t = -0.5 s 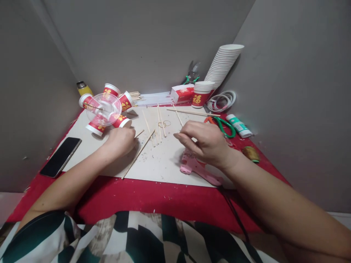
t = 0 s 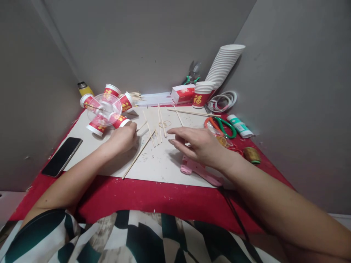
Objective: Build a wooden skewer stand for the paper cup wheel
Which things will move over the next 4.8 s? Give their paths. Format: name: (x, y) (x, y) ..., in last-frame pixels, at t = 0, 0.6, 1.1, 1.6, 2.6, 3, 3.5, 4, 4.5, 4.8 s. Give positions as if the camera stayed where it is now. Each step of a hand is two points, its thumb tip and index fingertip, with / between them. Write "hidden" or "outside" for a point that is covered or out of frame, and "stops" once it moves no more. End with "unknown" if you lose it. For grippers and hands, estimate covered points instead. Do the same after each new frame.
wooden skewer: (137, 130) (131, 141) (136, 151) (148, 161) (163, 160) (151, 150) (146, 142) (147, 143) (147, 140) (138, 136)
wooden skewer: (139, 154) (148, 156) (163, 135) (154, 190) (223, 108) (201, 102) (170, 132) (168, 135) (164, 141) (162, 139)
left hand: (134, 135)/(135, 133) (148, 134)/(144, 137) (144, 124)/(152, 134) (143, 129)/(156, 141) (172, 154)/(167, 157) (163, 140)/(164, 143) (155, 135)/(155, 128) (156, 134)/(155, 130) (156, 131)/(154, 133) (148, 123)/(147, 125)
right hand: (172, 141)/(167, 137) (170, 141)/(167, 143) (162, 143)/(162, 142) (159, 176)/(147, 171) (178, 129)/(178, 137) (192, 114)/(183, 121) (175, 135)/(174, 143) (172, 139)/(169, 144) (168, 146)/(166, 150) (194, 135)/(191, 139)

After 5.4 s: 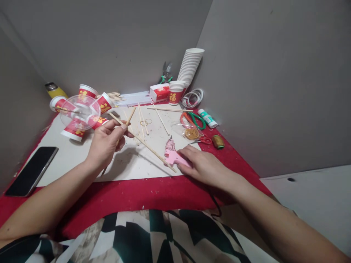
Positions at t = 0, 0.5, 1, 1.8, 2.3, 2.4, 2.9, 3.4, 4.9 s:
wooden skewer: (119, 140) (120, 143) (126, 156) (132, 157) (132, 154) (131, 154) (128, 150) stops
wooden skewer: (143, 142) (145, 149) (152, 156) (153, 152) (152, 154) (151, 153) (150, 150) (145, 145) (144, 144)
pink hot glue gun: (177, 158) (263, 133) (164, 145) (165, 140) (163, 143) (165, 142) (166, 151) (160, 153) (161, 152)
left hand: (128, 126)/(127, 128) (131, 127)/(128, 132) (137, 134)/(135, 139) (145, 145)/(144, 145) (143, 143)/(141, 151) (142, 142)/(141, 150) (139, 139)/(139, 140) stops
right hand: (178, 162)/(178, 158) (218, 147)/(216, 142) (155, 160)/(158, 156) (156, 154)/(158, 151) (156, 157)/(157, 153) (158, 156)/(158, 150) (160, 162)/(160, 158) (158, 165)/(161, 164) (158, 164)/(157, 163)

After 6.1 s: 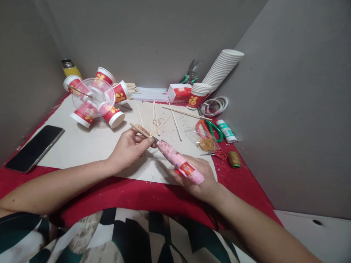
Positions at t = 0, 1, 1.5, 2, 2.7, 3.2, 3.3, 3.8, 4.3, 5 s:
wooden skewer: (140, 148) (137, 143) (135, 139) (138, 146) (141, 146) (142, 146) (142, 145) (140, 147) (140, 147) (136, 145)
wooden skewer: (157, 144) (152, 138) (155, 138) (157, 143) (164, 143) (164, 144) (164, 144) (162, 143) (159, 146) (157, 145)
pink hot glue gun: (179, 161) (192, 152) (182, 142) stops
left hand: (154, 139)/(149, 139) (152, 134)/(146, 134) (150, 130)/(145, 130) (155, 141)/(150, 137) (157, 143)/(151, 137) (155, 142)/(152, 140) (155, 143)/(151, 140) (154, 139)/(149, 139) (155, 135)/(150, 139) (152, 131)/(146, 135)
right hand: (169, 170)/(165, 166) (189, 159)/(195, 157) (192, 156)/(192, 147) (161, 153)/(158, 153) (166, 151)/(162, 156) (166, 152)/(162, 155) (166, 152)/(162, 157) (164, 150)/(162, 157) (160, 154)/(161, 159) (159, 154)/(156, 155)

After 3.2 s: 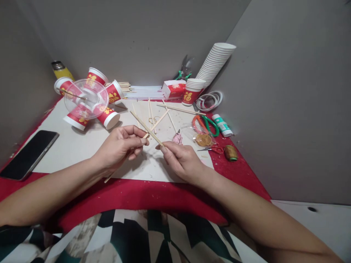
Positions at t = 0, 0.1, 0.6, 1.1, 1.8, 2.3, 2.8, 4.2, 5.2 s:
wooden skewer: (159, 142) (159, 143) (157, 142) (155, 145) stops
left hand: (150, 142)/(146, 140) (149, 142)/(146, 140) (149, 139)/(144, 139) (150, 134)/(145, 139) (146, 130)/(141, 134) (146, 132)/(141, 137) (147, 132)/(141, 138) stops
right hand: (162, 150)/(158, 154) (162, 150)/(159, 156) (160, 149)/(159, 156) (156, 153)/(157, 158) (156, 153)/(152, 154) (157, 155)/(158, 162) (157, 154)/(159, 162) (158, 155)/(160, 162) (157, 153)/(164, 162)

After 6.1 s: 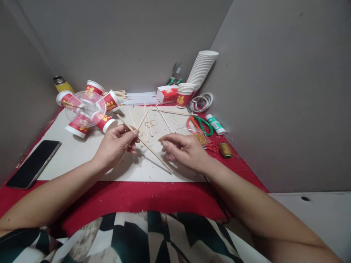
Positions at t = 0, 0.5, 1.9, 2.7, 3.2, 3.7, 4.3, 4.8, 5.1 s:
wooden skewer: (129, 143) (123, 138) (123, 126) (128, 135) (129, 136) (127, 143) (133, 157) (137, 153) (140, 151)
wooden skewer: (145, 144) (139, 137) (131, 128) (134, 133) (139, 136) (141, 142) (149, 154) (154, 155) (154, 152)
left hand: (141, 132)/(137, 135) (134, 125)/(130, 127) (129, 124)/(126, 122) (136, 132)/(133, 129) (139, 130)/(134, 130) (139, 132)/(134, 133) (146, 143)/(141, 139) (143, 140)/(145, 140) (145, 141)/(147, 133)
right hand: (163, 144)/(159, 146) (191, 127)/(186, 131) (174, 115)/(173, 121) unknown

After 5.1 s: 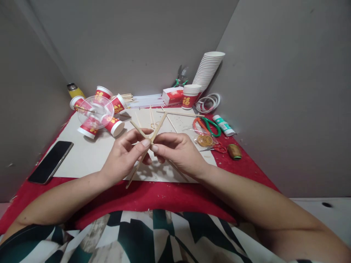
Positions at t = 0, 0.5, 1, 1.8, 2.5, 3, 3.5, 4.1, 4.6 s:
wooden skewer: (146, 150) (142, 152) (135, 145) (133, 147) (133, 148) (132, 150) (132, 150) (131, 148) (129, 157)
wooden skewer: (160, 151) (159, 153) (150, 143) (149, 142) (150, 143) (148, 144) (148, 143) (149, 143) (151, 158)
left hand: (151, 141)/(152, 133) (148, 139)/(149, 151) (141, 130)/(139, 145) (141, 127)/(141, 140) (144, 129)/(141, 140) (144, 131)/(143, 143) (144, 129)/(144, 137) (146, 131)/(144, 135) (146, 140)/(146, 143)
right hand: (149, 150)/(147, 148) (147, 152)/(148, 148) (149, 148)/(155, 160) (150, 145)/(153, 157) (150, 148)/(154, 156) (150, 149)/(158, 161) (149, 146)/(154, 157) (151, 146)/(152, 154) (180, 115)/(180, 121)

